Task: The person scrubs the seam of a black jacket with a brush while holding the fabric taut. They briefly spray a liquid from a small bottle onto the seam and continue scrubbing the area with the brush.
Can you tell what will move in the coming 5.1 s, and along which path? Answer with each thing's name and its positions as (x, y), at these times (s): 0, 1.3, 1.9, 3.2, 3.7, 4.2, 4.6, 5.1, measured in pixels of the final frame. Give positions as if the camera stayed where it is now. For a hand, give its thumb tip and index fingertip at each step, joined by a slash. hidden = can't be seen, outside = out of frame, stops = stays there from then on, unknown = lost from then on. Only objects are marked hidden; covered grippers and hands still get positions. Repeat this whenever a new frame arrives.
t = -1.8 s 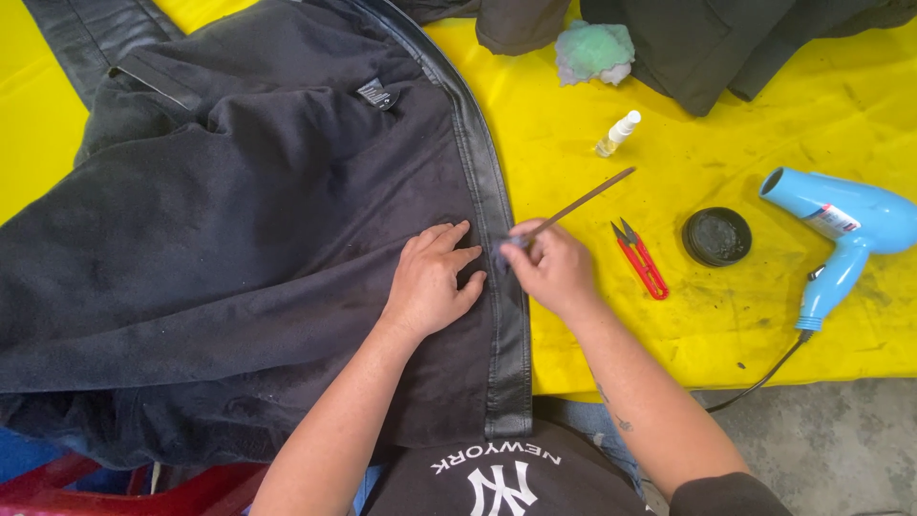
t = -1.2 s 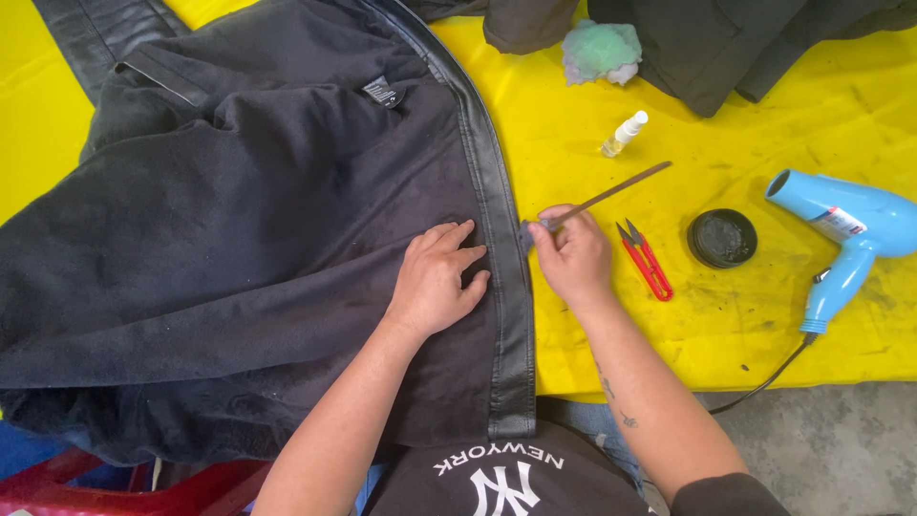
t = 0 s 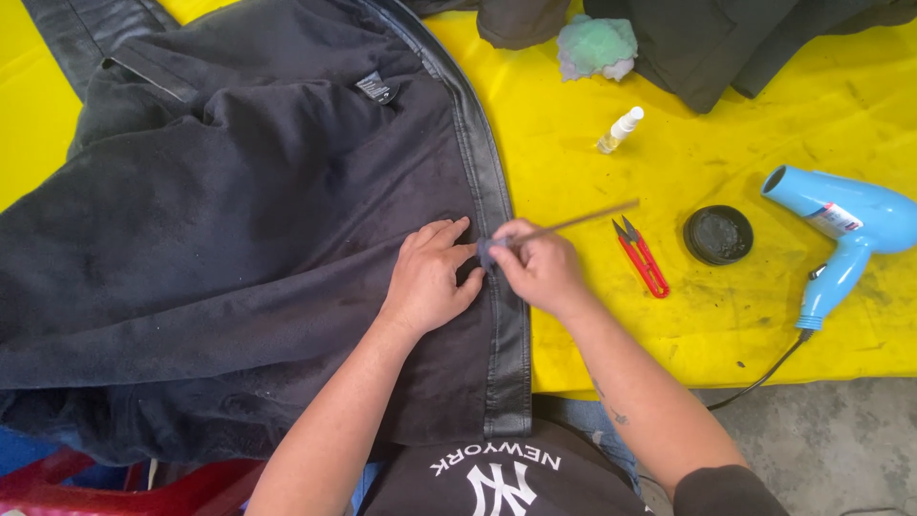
thin brown stick brush with blue pad: (557, 226) (558, 201) (592, 180) (592, 156) (580, 155) (601, 153) (588, 153) (572, 170)
right hand: (492, 252)/(495, 241) (494, 255)/(491, 232) (514, 212)/(524, 205) (528, 180)/(530, 174) (514, 185)/(518, 181) (528, 175)/(533, 173) (523, 178)/(526, 174) (493, 202)/(502, 196)

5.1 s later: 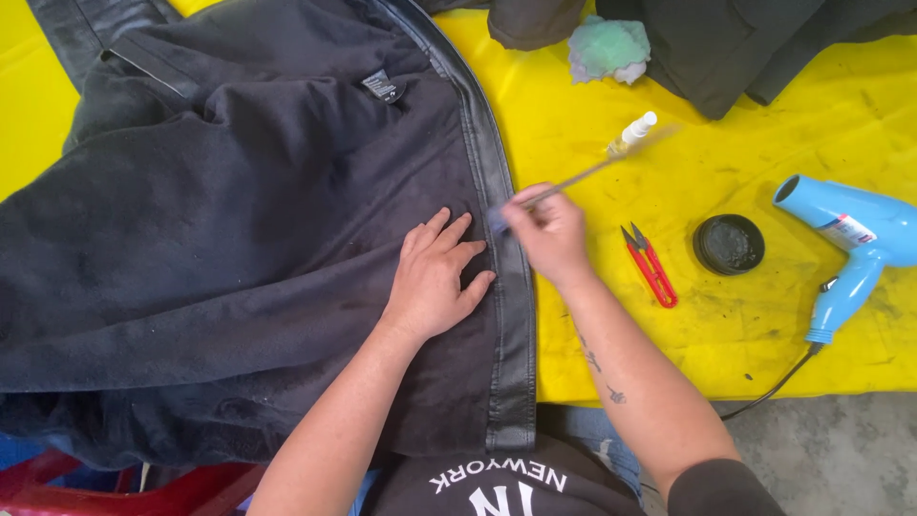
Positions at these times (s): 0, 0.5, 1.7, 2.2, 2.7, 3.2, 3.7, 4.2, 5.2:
thin brown stick brush with blue pad: (583, 175) (588, 185) (617, 140) (589, 117) (574, 130) (582, 112) (579, 137) (564, 103) (546, 97)
left hand: (488, 277)/(479, 248) (489, 281)/(480, 252) (494, 217)/(470, 159) (495, 212)/(468, 151) stops
right hand: (501, 205)/(510, 199) (515, 193)/(524, 193) (529, 158)/(539, 154) (529, 138)/(532, 135) (494, 156)/(500, 152) (494, 154)/(505, 149) (492, 152)/(505, 147) (490, 137)/(500, 138) (482, 145)/(491, 140)

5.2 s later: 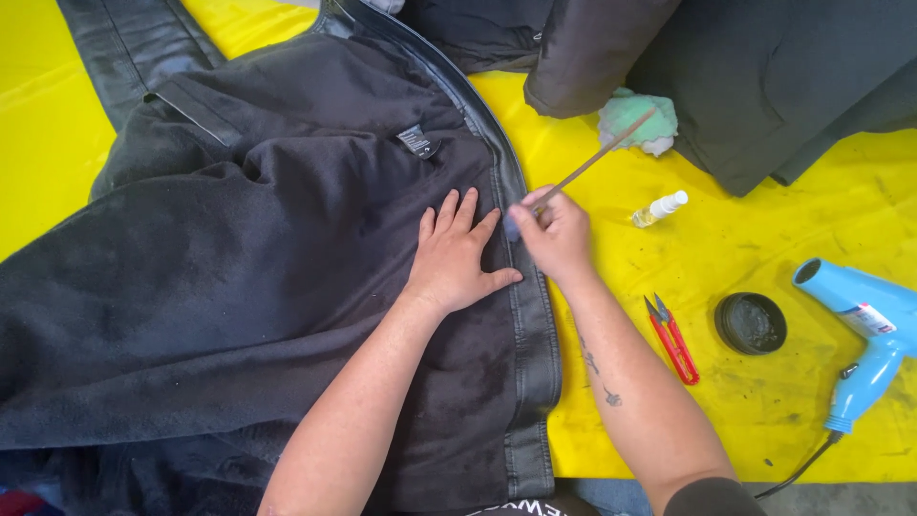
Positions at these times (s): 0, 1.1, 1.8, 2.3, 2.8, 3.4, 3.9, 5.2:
thin brown stick brush with blue pad: (582, 168) (577, 142) (580, 153) (586, 153) (597, 153) (638, 170) (640, 180) (594, 204)
right hand: (513, 208)/(523, 204) (504, 177)/(515, 172) (508, 186)/(516, 182) (515, 180)/(519, 174) (524, 182)/(529, 177) (573, 177)/(567, 174) (562, 186)/(561, 183) (511, 228)/(520, 228)

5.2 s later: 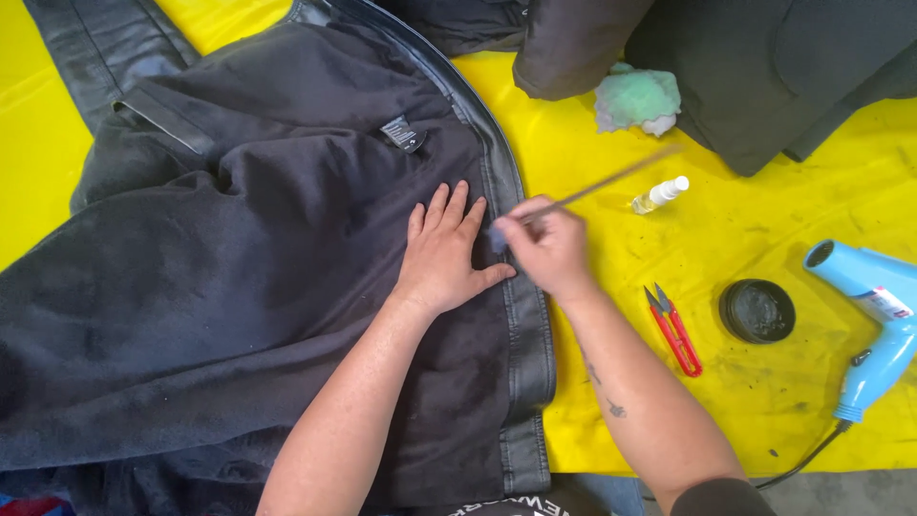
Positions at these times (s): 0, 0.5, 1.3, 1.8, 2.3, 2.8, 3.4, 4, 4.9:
thin brown stick brush with blue pad: (585, 192) (570, 188) (646, 193) (633, 189) (627, 208) (600, 211) (594, 231) (618, 224) (637, 216)
left hand: (511, 275)/(480, 204) (515, 278)/(492, 212) (525, 299)/(491, 213) (524, 297)/(492, 211) (524, 290)/(492, 212) (482, 246)/(491, 213) (486, 249)/(491, 213) (497, 253)/(493, 213) (500, 256)/(492, 214)
right hand: (498, 220)/(508, 219) (501, 221)/(506, 224) (556, 205)/(555, 218) (535, 223)/(537, 232) (534, 222)/(539, 206) (521, 233)/(518, 223) (521, 270)/(511, 259) (541, 265)/(537, 252) (548, 254)/(545, 236)

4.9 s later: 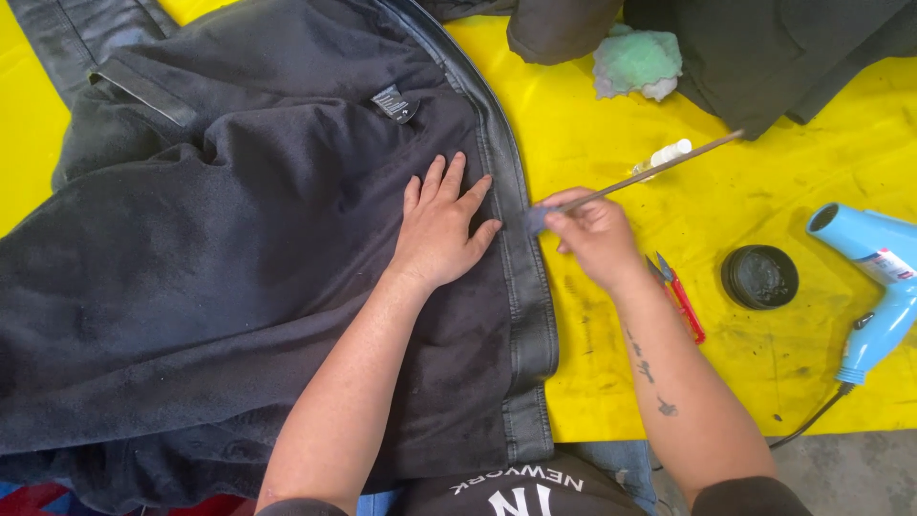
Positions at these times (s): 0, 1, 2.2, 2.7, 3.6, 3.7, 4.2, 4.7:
thin brown stick brush with blue pad: (636, 178) (610, 185) (617, 247) (620, 236) (588, 227) (618, 202) (607, 187) (603, 160)
right hand: (546, 221)/(543, 204) (535, 231)/(527, 216) (528, 282)/(520, 269) (533, 266)/(526, 252) (532, 280)/(520, 270) (521, 254)/(512, 244) (524, 204)/(517, 187) (523, 181)/(515, 169)

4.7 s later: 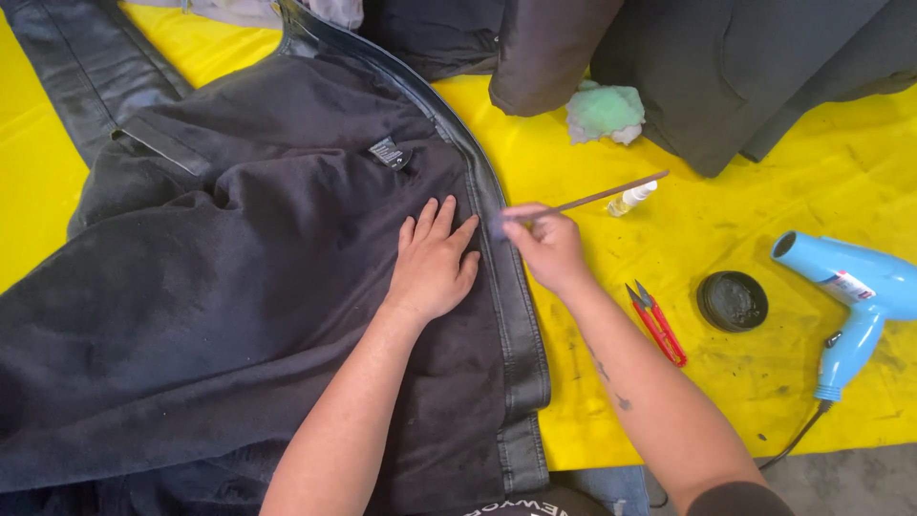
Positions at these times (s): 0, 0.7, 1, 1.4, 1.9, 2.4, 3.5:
thin brown stick brush with blue pad: (580, 202) (542, 186) (559, 179) (566, 186) (576, 185) (585, 207) (587, 279)
right hand: (508, 222)/(500, 212) (488, 232)/(479, 224) (493, 201)/(486, 188) (494, 209)/(487, 195) (502, 206)/(497, 192) (511, 227)/(507, 214) (519, 316)/(517, 309)

